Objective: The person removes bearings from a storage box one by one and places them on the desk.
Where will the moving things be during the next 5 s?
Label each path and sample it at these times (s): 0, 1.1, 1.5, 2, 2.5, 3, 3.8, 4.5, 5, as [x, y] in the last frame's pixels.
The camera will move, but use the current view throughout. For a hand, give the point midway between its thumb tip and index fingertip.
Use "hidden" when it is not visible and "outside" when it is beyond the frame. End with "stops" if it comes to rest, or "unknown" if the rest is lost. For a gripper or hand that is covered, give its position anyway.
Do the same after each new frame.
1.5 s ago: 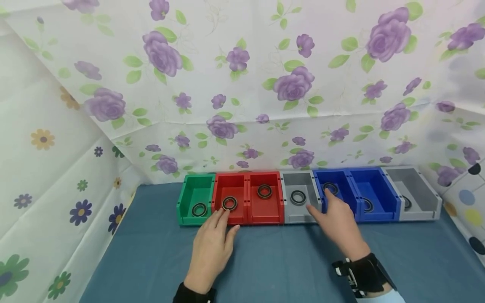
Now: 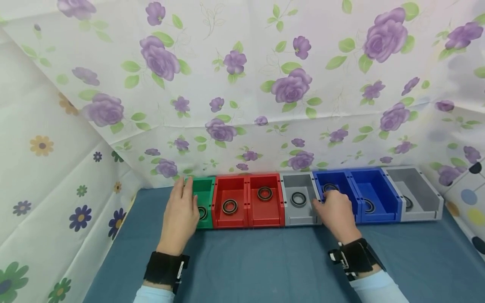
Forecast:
black and silver ball bearing: [201, 213] [202, 207] [203, 207] [198, 205] [191, 200] [199, 212] [193, 230] [193, 246] [192, 247]
left hand: [193, 186] [201, 213] [201, 212] [201, 206] [196, 192] [202, 205] [197, 224] [196, 242] [195, 244]

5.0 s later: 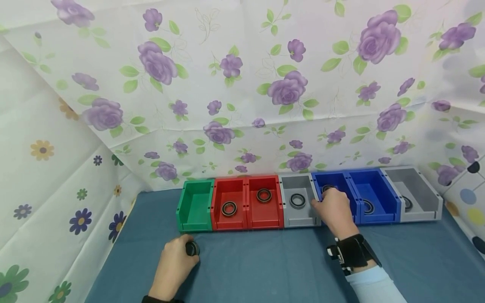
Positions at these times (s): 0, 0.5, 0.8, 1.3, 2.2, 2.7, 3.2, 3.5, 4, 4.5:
left hand: [194, 246] [194, 246] [194, 245] [195, 244] [212, 200] [227, 191] [233, 192] [235, 193] [237, 199] [237, 210]

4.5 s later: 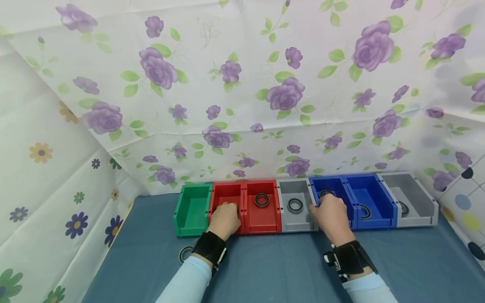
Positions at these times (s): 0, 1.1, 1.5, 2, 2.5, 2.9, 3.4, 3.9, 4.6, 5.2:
black and silver ball bearing: hidden [232, 210] [229, 202] [221, 204] [216, 203] [205, 207] [212, 229] [217, 244] [219, 248] [219, 250]
left hand: [235, 214] [233, 209] [234, 198] [228, 199] [219, 198] [209, 203] [216, 223] [220, 238] [221, 246] [220, 246]

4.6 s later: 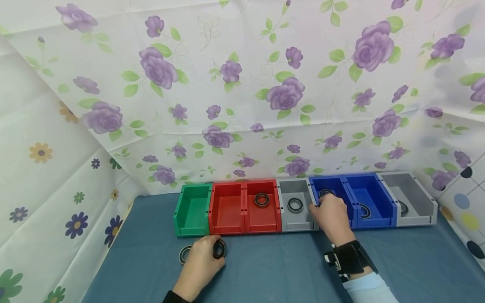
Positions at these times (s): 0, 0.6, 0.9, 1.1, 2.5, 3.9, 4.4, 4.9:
left hand: [221, 246] [221, 246] [220, 247] [221, 246] [256, 195] [269, 198] stops

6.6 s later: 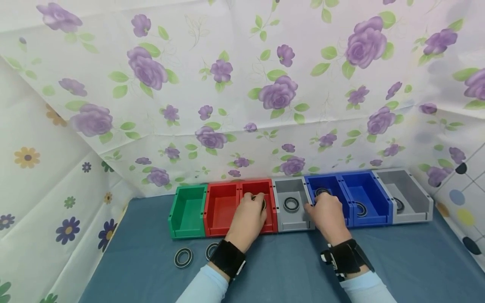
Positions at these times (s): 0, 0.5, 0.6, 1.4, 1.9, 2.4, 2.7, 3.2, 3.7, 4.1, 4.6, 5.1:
black and silver ball bearing: [258, 202] [245, 197] [243, 196] [234, 205] [243, 234] [246, 246] [247, 249] stops
left hand: [262, 202] [247, 193] [245, 192] [236, 201] [246, 230] [248, 242] [248, 246] [247, 247] [246, 249] [247, 249] [240, 209] [238, 191]

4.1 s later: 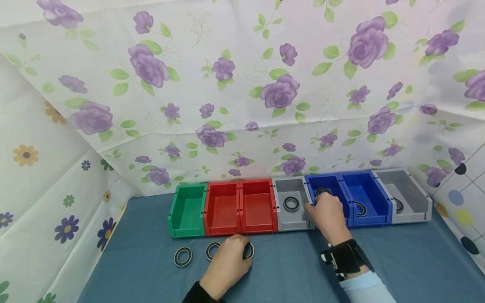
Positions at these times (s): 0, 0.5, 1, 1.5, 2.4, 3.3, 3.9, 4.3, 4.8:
left hand: [248, 248] [241, 208] [239, 190] [240, 191] [241, 200] stops
right hand: [305, 206] [304, 207] [304, 207] [303, 206] [304, 205] [277, 198] [280, 202] [279, 204] [281, 211]

